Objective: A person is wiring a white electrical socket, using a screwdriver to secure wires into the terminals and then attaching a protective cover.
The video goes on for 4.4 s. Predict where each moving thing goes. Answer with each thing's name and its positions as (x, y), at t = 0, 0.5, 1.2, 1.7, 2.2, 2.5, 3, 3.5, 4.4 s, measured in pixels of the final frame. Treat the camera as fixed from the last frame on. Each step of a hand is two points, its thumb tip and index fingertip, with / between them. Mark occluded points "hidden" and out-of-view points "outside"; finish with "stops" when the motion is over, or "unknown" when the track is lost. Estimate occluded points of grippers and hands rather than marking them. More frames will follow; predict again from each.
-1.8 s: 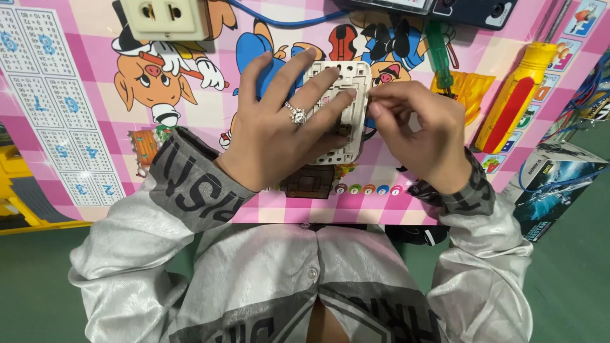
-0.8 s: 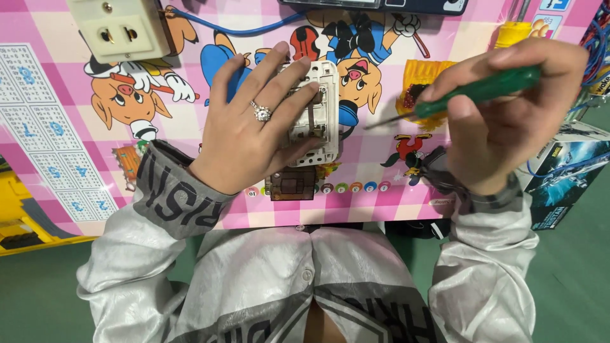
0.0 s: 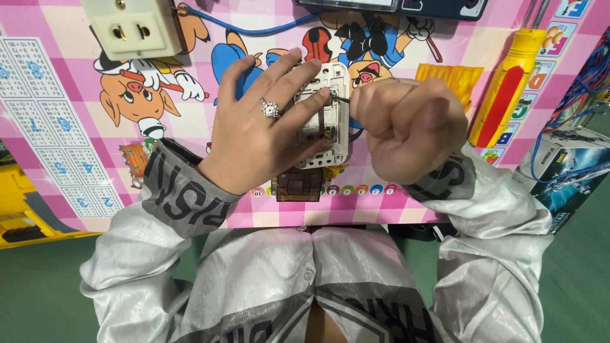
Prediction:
left hand: (333, 135)/(322, 95) (336, 133)/(323, 93) (337, 129)/(323, 93) (339, 126)/(327, 93) (336, 124)/(326, 92) (338, 126)/(326, 92) (343, 127)/(317, 99) stops
right hand: (437, 105)/(402, 132) (361, 133)/(389, 142) (414, 130)/(391, 149) (410, 132)/(391, 152) (403, 121)/(395, 152) (394, 146)/(419, 157) (463, 131)/(431, 158) (414, 118)/(401, 149) (388, 120)/(398, 148)

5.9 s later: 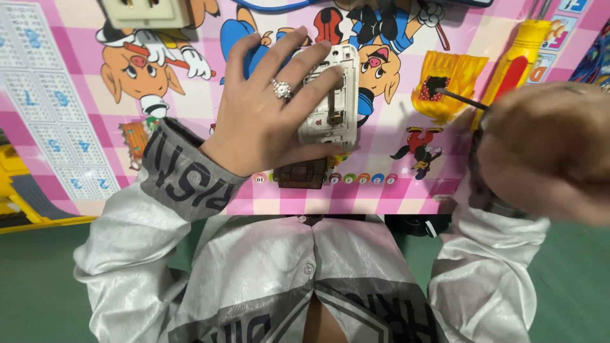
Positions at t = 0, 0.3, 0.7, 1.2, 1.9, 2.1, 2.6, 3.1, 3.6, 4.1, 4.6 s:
white socket base: (329, 98) (308, 109) (291, 112) (291, 112) (291, 112) (291, 112) (303, 108) (304, 107) (314, 77) (297, 89) (285, 102)
green-handled screwdriver: (481, 107) (415, 101) (400, 94) (389, 113) stops
brass contact strip: hidden hidden (242, 94) (221, 84) (308, 151) (338, 157) (422, 108) (383, 149) (381, 137) (375, 125) (374, 123)
left hand: (343, 142)/(334, 72) (305, 156)/(325, 64) (246, 122)/(222, 91) (229, 84)/(198, 68) (295, 164)/(284, 129) (297, 197)/(290, 164) (301, 164)/(300, 59) (287, 85)/(257, 81) (265, 44)/(244, 69) (272, 57)/(251, 65) (275, 84)/(256, 79)
right hand: (607, 189)/(560, 168) (402, 160)/(386, 153) (373, 127)/(366, 118) (355, 102)/(348, 94) (330, 152)/(339, 153) (338, 166)/(356, 157) (407, 109)/(430, 99) (377, 134)/(357, 97) (381, 117)/(366, 82) (384, 111)/(384, 97) (380, 105)/(380, 103)

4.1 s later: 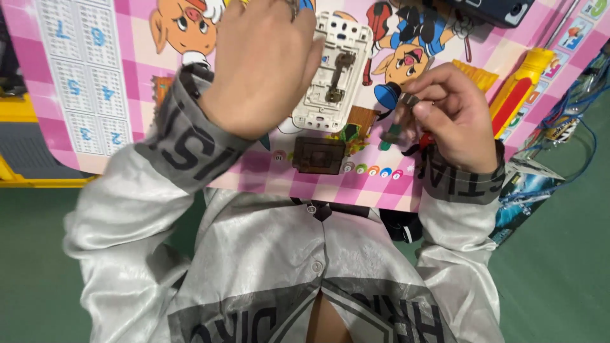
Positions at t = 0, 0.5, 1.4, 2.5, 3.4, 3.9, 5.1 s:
white socket base: (333, 72) (337, 77) (340, 64) (329, 55) (338, 64) stops
brass contact strip: (401, 116) (401, 114) (373, 119) (329, 72) (331, 73) stops
left hand: (320, 36)/(297, 41) (345, 53)/(319, 49) (369, 132)/(365, 114) (295, 32)/(304, 30) (325, 104)/(339, 36) (313, 126)/(342, 25) (313, 129)/(340, 31)
right hand: (415, 103)/(414, 91) (412, 97)/(410, 96) (371, 147)/(396, 112) (323, 94)/(342, 44) (321, 93)/(345, 45) (322, 89)/(349, 47) (318, 92)/(349, 48)

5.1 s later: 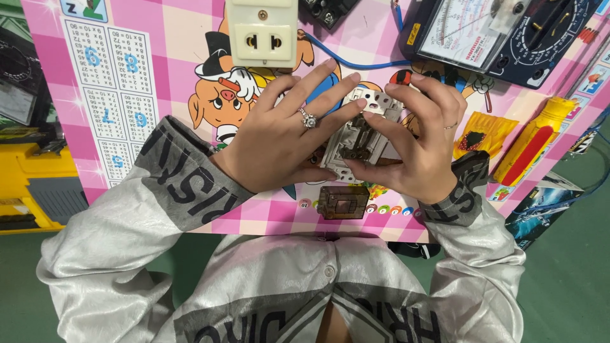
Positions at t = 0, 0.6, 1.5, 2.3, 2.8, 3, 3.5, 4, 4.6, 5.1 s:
left hand: (333, 181)/(360, 105) (338, 179)/(361, 105) (343, 183)/(359, 105) (341, 183)/(360, 105) (355, 177)/(360, 104) (344, 182)/(361, 107) (338, 179)/(363, 106) (339, 176)/(362, 107) (336, 177)/(359, 108) (330, 179)/(359, 109)

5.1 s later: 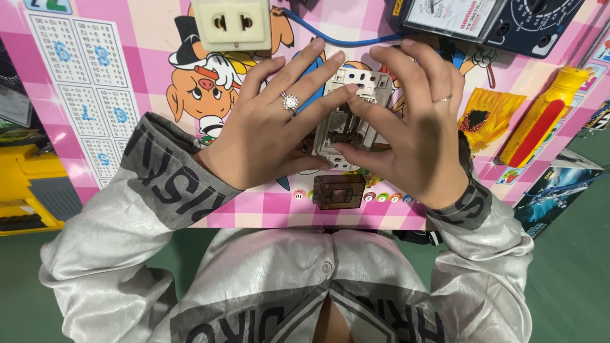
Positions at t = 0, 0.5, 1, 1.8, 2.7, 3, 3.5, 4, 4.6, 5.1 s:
left hand: (324, 168)/(346, 93) (332, 170)/(349, 91) (339, 165)/(343, 101) (334, 170)/(340, 88) (336, 169)/(338, 95) (337, 168)/(339, 95) (342, 163)/(341, 103) (355, 162)/(331, 110) (349, 174)/(351, 100) (340, 182)/(363, 94)
right hand: (330, 137)/(353, 102) (328, 138)/(348, 93) (330, 139)/(359, 105) (324, 140)/(355, 104) (329, 142)/(357, 106) (328, 140)/(352, 103) (332, 145)/(360, 90) (343, 161)/(358, 99) (352, 154)/(344, 141) (454, 146)/(447, 132)

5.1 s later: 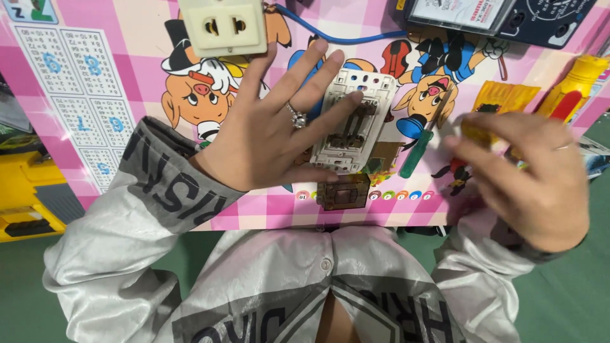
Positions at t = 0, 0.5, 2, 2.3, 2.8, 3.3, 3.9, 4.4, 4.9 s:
white socket base: (354, 121) (359, 118) (354, 89) (350, 90) (356, 86) (354, 90) (349, 91) (355, 90) (355, 91)
green-handled screwdriver: (426, 134) (445, 179) (325, 156) (331, 157) (328, 142) (325, 129) (346, 126) (336, 119) hidden
brass contact strip: (347, 122) (352, 119) (347, 96) (343, 97) (349, 92) (347, 95) (340, 99) (346, 97) (348, 97)
left hand: (340, 184)/(361, 96) (334, 181)/(370, 97) (362, 165)/(352, 66) (356, 165)/(351, 66) (362, 165)/(352, 62) (363, 164)/(349, 63) (357, 167)/(343, 57) (367, 165)/(346, 56) (358, 164)/(345, 58)
right hand: (457, 147)/(449, 132) (445, 184)/(444, 159) (384, 146)/(387, 168) (372, 150)/(377, 171) (376, 158)/(392, 175) (498, 149)/(452, 157) (459, 110)/(408, 115) (459, 103)/(397, 109) (380, 87)/(378, 86)

